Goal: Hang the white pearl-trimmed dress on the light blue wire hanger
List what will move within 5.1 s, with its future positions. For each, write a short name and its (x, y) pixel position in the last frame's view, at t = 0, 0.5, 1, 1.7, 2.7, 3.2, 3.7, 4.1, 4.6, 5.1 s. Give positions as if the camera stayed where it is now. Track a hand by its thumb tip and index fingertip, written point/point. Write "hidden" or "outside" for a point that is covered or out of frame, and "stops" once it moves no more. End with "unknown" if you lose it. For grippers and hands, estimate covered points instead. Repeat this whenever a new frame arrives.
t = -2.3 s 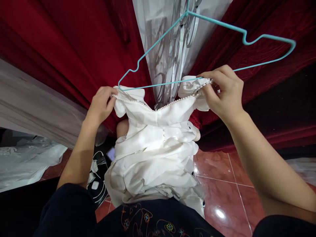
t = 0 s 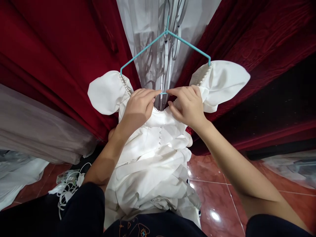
white pearl-trimmed dress: (155, 150) (153, 148) (153, 153) (154, 151) (153, 157) (150, 156) (149, 151) (152, 153) (155, 150) (151, 151)
light blue wire hanger: (165, 63) (167, 62) (165, 63) (165, 62) (169, 62) (173, 62) (170, 62) (171, 61) (165, 61) (164, 61)
left hand: (151, 99)/(162, 96) (121, 83)/(123, 74) (117, 106)/(120, 109) (137, 103)/(150, 98) (140, 102)/(154, 93) (110, 97)/(110, 98) (104, 46)/(106, 45) (157, 96)/(172, 93) (151, 96)/(164, 95) (154, 97)/(163, 96)
right hand: (171, 102)/(165, 93) (173, 99)/(165, 92) (172, 99)/(163, 92) (201, 74)/(207, 59) (185, 94)/(178, 90) (185, 90)/(179, 90) (182, 93)/(176, 91) (186, 98)/(177, 91) (251, 62)/(255, 50) (215, 51)/(213, 37)

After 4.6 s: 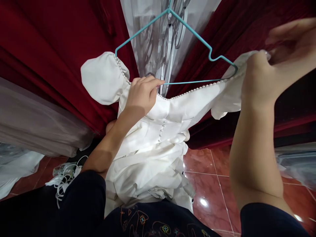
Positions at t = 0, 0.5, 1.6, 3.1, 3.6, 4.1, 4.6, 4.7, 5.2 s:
left hand: (151, 88)/(164, 88) (154, 90)/(163, 88) (155, 93)/(164, 95) (126, 85)/(131, 80) (126, 83)/(130, 85) (127, 84)/(131, 86) (119, 98)/(119, 94) (108, 98)/(107, 92) (80, 55)/(84, 39)
right hand: (256, 53)/(263, 40) (223, 37)/(223, 20) (167, 96)/(162, 90) (165, 89)/(163, 89) (214, 60)/(213, 55) (219, 90)/(213, 87) (182, 90)/(176, 90) (183, 90)/(177, 90) (181, 92)/(175, 89)

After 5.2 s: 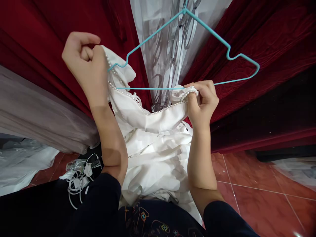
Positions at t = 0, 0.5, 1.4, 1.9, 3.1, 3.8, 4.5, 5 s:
white pearl-trimmed dress: (156, 145) (158, 145) (160, 146) (160, 145) (165, 142) (163, 141) (164, 143) (161, 139)
left hand: (94, 59)/(97, 44) (122, 82)/(113, 73) unknown
right hand: (190, 92)/(184, 90) (192, 91)/(186, 88) (191, 89)/(184, 88) (193, 88)/(185, 88) (295, 42)/(296, 40) (252, 29)/(261, 19) (179, 98)/(178, 88) (186, 87)/(182, 87)

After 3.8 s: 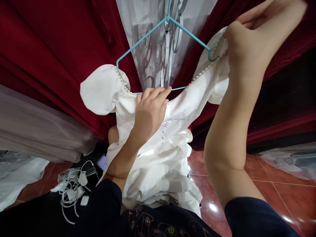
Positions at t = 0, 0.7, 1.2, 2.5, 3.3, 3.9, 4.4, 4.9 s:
white pearl-trimmed dress: (159, 144) (159, 146) (156, 142) (158, 148) (160, 147) (159, 145) (160, 146) (160, 150)
light blue wire hanger: (165, 55) (165, 55) (167, 54) (165, 55) (166, 53) (164, 55) (168, 53) (171, 55)
left hand: (164, 100)/(171, 90) (155, 99)/(163, 92) unknown
right hand: (232, 36)/(239, 27) (171, 100)/(169, 91) (178, 90)/(174, 90) (175, 86)/(173, 88) (188, 86)/(186, 80) (226, 58)/(219, 59) (228, 84)/(226, 84) (183, 85)/(177, 89)

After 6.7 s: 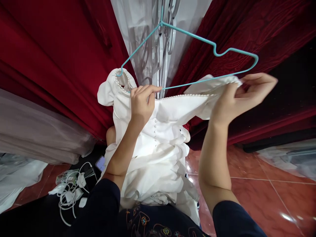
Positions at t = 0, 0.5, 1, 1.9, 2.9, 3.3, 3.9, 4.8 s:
light blue wire hanger: (164, 57) (164, 58) (162, 59) (161, 58) (163, 58) (162, 57) (160, 56) (157, 56)
left hand: (152, 93)/(162, 94) (150, 94)/(161, 95) (147, 96)/(158, 96) (150, 95)/(158, 95) (127, 81)/(119, 68) (92, 84)/(97, 83) (126, 87)/(132, 87) (123, 86)/(125, 88)
right hand: (232, 88)/(239, 85) (280, 61)/(289, 61) (247, 18)/(256, 8) (162, 103)/(161, 94) (167, 96)/(163, 95) (163, 97)/(161, 95) (166, 97)/(161, 99) (218, 80)/(220, 84)

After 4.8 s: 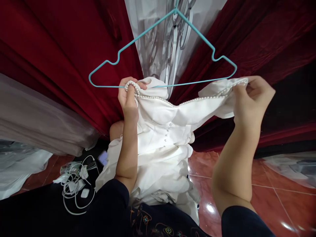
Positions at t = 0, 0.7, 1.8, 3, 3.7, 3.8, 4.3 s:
white pearl-trimmed dress: (159, 146) (155, 151) (156, 144) (158, 143) (159, 138) (159, 137) (159, 140)
light blue wire hanger: (169, 50) (179, 52) (178, 50) (177, 50) (168, 49) stops
left hand: (131, 80)/(133, 83) (121, 100)/(122, 101) (121, 56)/(132, 50) (154, 78)/(161, 82) (145, 73)/(147, 82) (145, 73)/(147, 81) (145, 79)/(149, 83)
right hand: (232, 79)/(234, 85) (192, 86)/(187, 90) (188, 85)/(185, 91) (188, 86)/(183, 89) (269, 47)/(283, 43) (243, 41)/(264, 29) (207, 77)/(221, 83)

